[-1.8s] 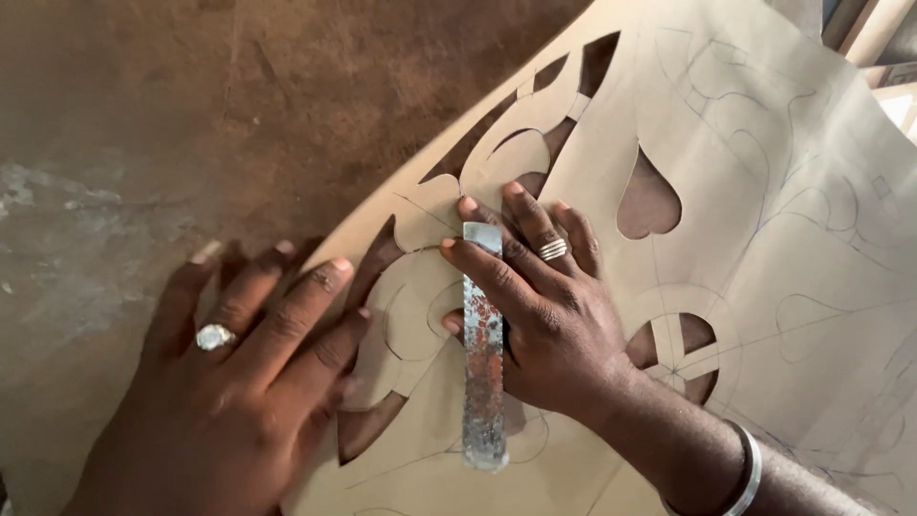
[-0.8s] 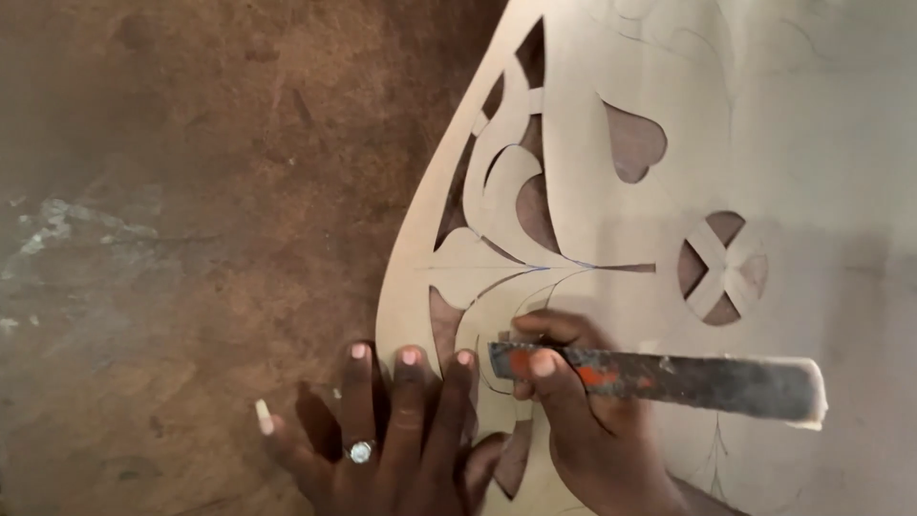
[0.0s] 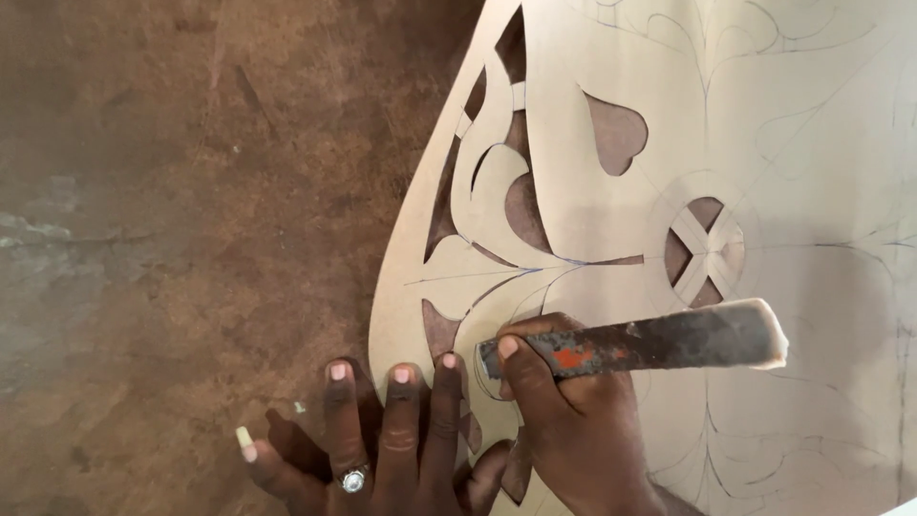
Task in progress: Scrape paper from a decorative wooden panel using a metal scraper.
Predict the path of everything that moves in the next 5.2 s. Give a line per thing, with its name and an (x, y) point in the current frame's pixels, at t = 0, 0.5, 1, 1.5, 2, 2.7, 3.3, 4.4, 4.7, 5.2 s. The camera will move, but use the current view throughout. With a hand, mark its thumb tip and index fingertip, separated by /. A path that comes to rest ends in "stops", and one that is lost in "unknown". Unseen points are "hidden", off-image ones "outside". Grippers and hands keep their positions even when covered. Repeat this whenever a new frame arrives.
flat metal blade with orange paint marks: (630, 345) (636, 350) (636, 341) (636, 346) (637, 355) (638, 378) (638, 391) (653, 431) (651, 400) (650, 351)
left hand: (502, 451)/(438, 368) (502, 451)/(442, 364) (503, 454)/(446, 364) (499, 451)/(446, 359) (498, 454)/(445, 359) (498, 460)/(449, 363) (505, 463)/(449, 364) (507, 453)/(452, 358) stops
right hand: (512, 348)/(502, 355) (514, 346)/(505, 353) (508, 343)/(504, 354) (505, 349)/(502, 364) (503, 356)/(497, 368) (505, 380)/(499, 384) (507, 394)/(507, 380) (531, 410)/(528, 396) (533, 417)/(526, 405) (516, 346)/(511, 345)

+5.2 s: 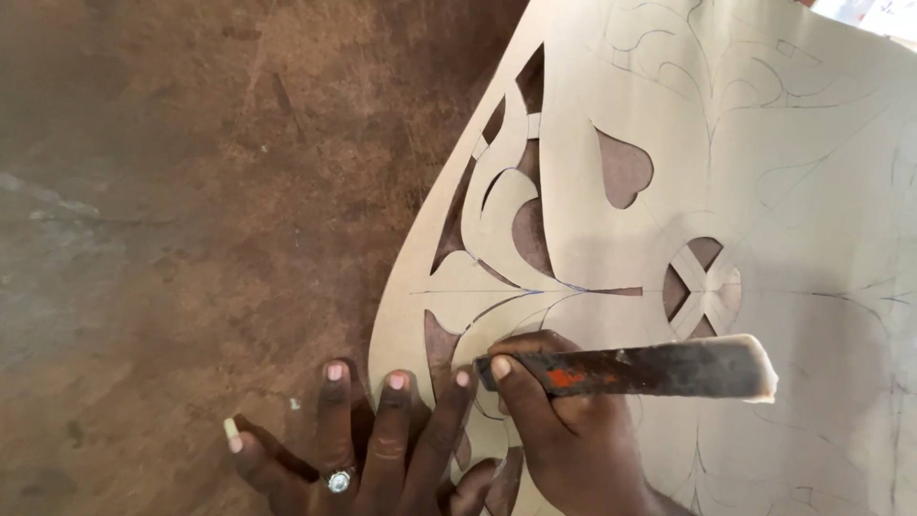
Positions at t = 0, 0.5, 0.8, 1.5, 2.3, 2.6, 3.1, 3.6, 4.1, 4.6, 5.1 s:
flat metal blade with orange paint marks: (628, 370) (624, 360) (619, 327) (621, 338) (625, 347) (625, 352) (626, 360) (628, 379) (623, 373) (645, 387) (636, 394)
large round tan paper stencil with cutouts: (702, 292) (702, 292) (702, 292) (702, 292) (702, 292) (702, 292) (702, 292) (702, 292) (702, 292) (702, 292) (727, 279)
left hand: (491, 468)/(448, 371) (493, 465)/(450, 366) (492, 462)/(452, 363) (491, 460)/(451, 363) (496, 460)/(451, 363) (498, 457)/(453, 364) (502, 459)/(455, 365) (502, 455)/(455, 362) (505, 452)/(458, 361) (513, 451)/(467, 364) (499, 431)/(455, 371)
right hand: (504, 365)/(498, 364) (503, 356)/(497, 359) (491, 348)/(491, 360) (494, 351)/(490, 360) (497, 363)/(492, 368) (500, 370)/(495, 374) (500, 387)/(502, 378) (509, 401)/(505, 393) (520, 406)/(518, 403) (516, 388)/(510, 376) (505, 382)/(501, 368)

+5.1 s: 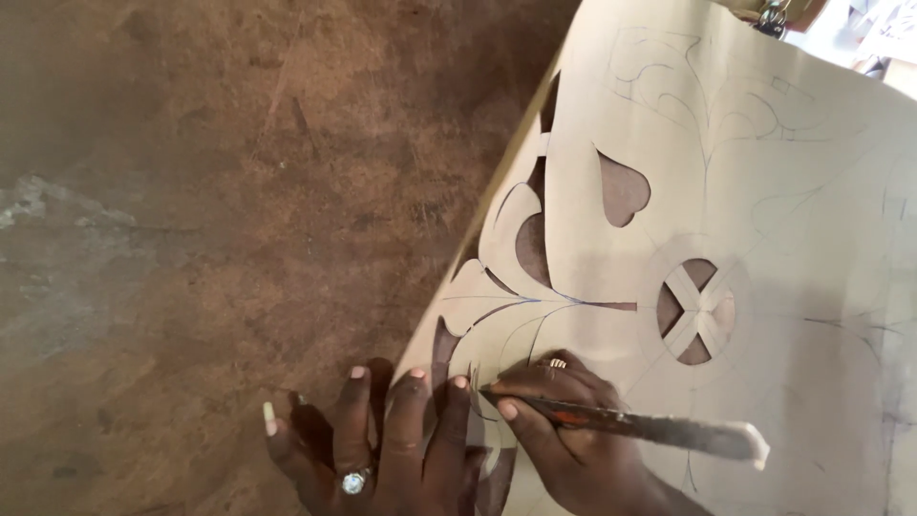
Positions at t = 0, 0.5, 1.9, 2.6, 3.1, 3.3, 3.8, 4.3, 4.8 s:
flat metal blade with orange paint marks: (623, 423) (640, 444) (644, 442) (640, 454) (629, 459) (629, 467) (620, 464) (607, 440) (608, 421)
large round tan paper stencil with cutouts: (696, 311) (692, 318) (693, 326) (693, 354) (692, 371) (688, 379) (686, 380) (684, 478) (687, 484)
left hand: (493, 457)/(452, 397) (482, 437)/(460, 418) (490, 446)/(467, 412) (456, 430)/(470, 399) (450, 412)/(470, 392) (423, 397)/(450, 389) (455, 506)/(420, 484) (442, 490)/(453, 423) (445, 483)/(448, 424)
right hand: (499, 409)/(496, 396) (507, 440)/(505, 423) (525, 429)/(519, 413) (526, 435)/(515, 418) (519, 437)/(508, 423) (519, 446)/(510, 430) (506, 441)/(502, 426) (492, 427)/(488, 424) (497, 416)/(490, 417)

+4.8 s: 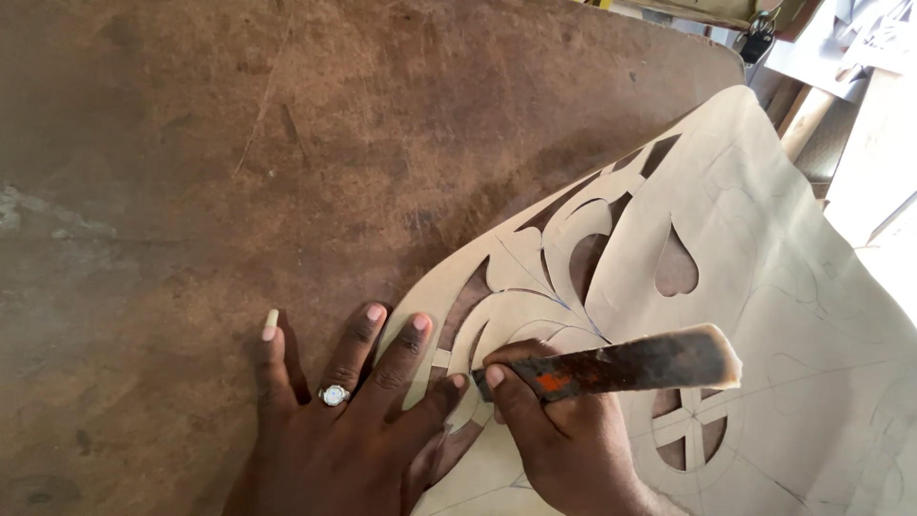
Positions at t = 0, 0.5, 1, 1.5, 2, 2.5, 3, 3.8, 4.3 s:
flat metal blade with orange paint marks: (608, 368) (606, 369) (597, 367) (618, 389) (608, 422) (650, 448) (670, 394) (595, 356) (604, 444)
large round tan paper stencil with cutouts: (689, 414) (689, 414) (689, 414) (689, 414) (689, 414) (689, 414) (687, 307) (556, 234) (602, 263)
left hand: (448, 446)/(445, 389) (453, 443)/(451, 386) (459, 442)/(454, 384) (450, 441)/(448, 384) (452, 439)/(454, 382) (470, 419)/(458, 365) (476, 482)/(451, 425) outside/(464, 448) outside/(474, 415)
right hand: (496, 376)/(489, 378) (497, 375)/(492, 377) (494, 378)/(489, 382) (496, 393)/(491, 384) (497, 393)/(493, 380) (526, 397)/(525, 375) (567, 319)/(569, 298) (493, 363)/(481, 350) (517, 459)/(506, 453)

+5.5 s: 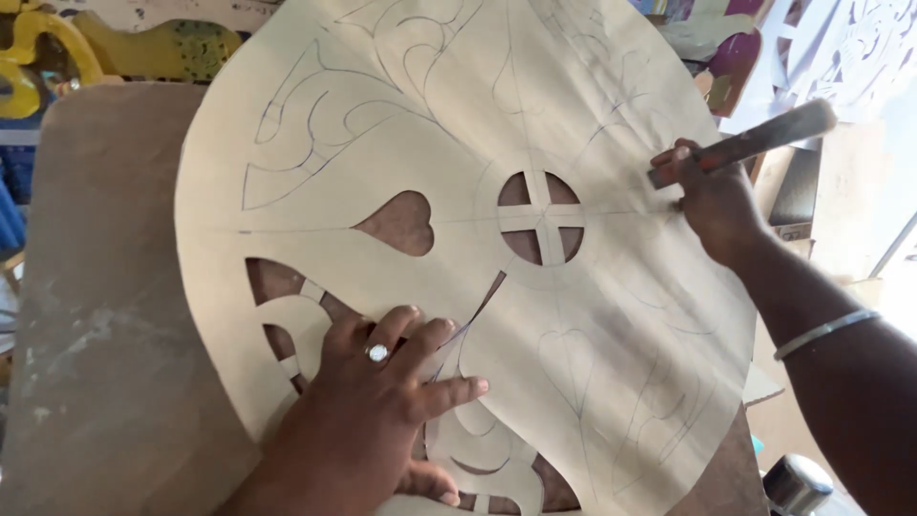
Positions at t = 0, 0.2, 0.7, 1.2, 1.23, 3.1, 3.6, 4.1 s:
flat metal blade with orange paint marks: (742, 146) (765, 145) (815, 156) (804, 148) (797, 151) hidden hidden outside
large round tan paper stencil with cutouts: (542, 218) (544, 223) (543, 229) (549, 248) (550, 250) (543, 228) (560, 228) (574, 276)
left hand: (440, 497)/(471, 393) (451, 505)/(470, 391) (447, 504)/(470, 400) (444, 439)/(470, 414) (446, 439)/(472, 415) (493, 286)/(527, 223) (588, 196)/(539, 173) (566, 220)/(509, 165)
right hand: (676, 154)/(663, 160) (704, 151)/(685, 167) (755, 145)/(724, 165) (758, 160)/(741, 173) (751, 164)/(734, 176) unknown

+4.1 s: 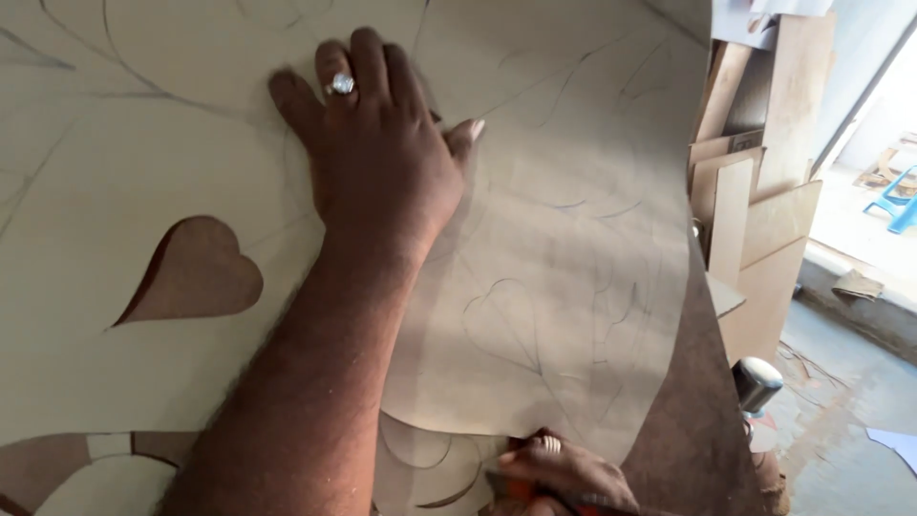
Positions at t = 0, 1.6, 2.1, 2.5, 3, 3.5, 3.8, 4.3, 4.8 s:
flat metal blade with orange paint marks: (559, 499) (566, 415) (549, 398) (555, 401) (555, 391) (556, 375) (569, 373) (592, 361) (607, 358)
large round tan paper stencil with cutouts: (480, 201) (302, 234) stops
right hand: (539, 508)/(529, 475) (469, 438)/(467, 432) (463, 425)/(465, 424) (469, 426)/(470, 428) (473, 425)/(474, 428) (478, 431)/(470, 428) (481, 427)/(482, 418) (491, 423)/(492, 407) (502, 422)/(506, 414)

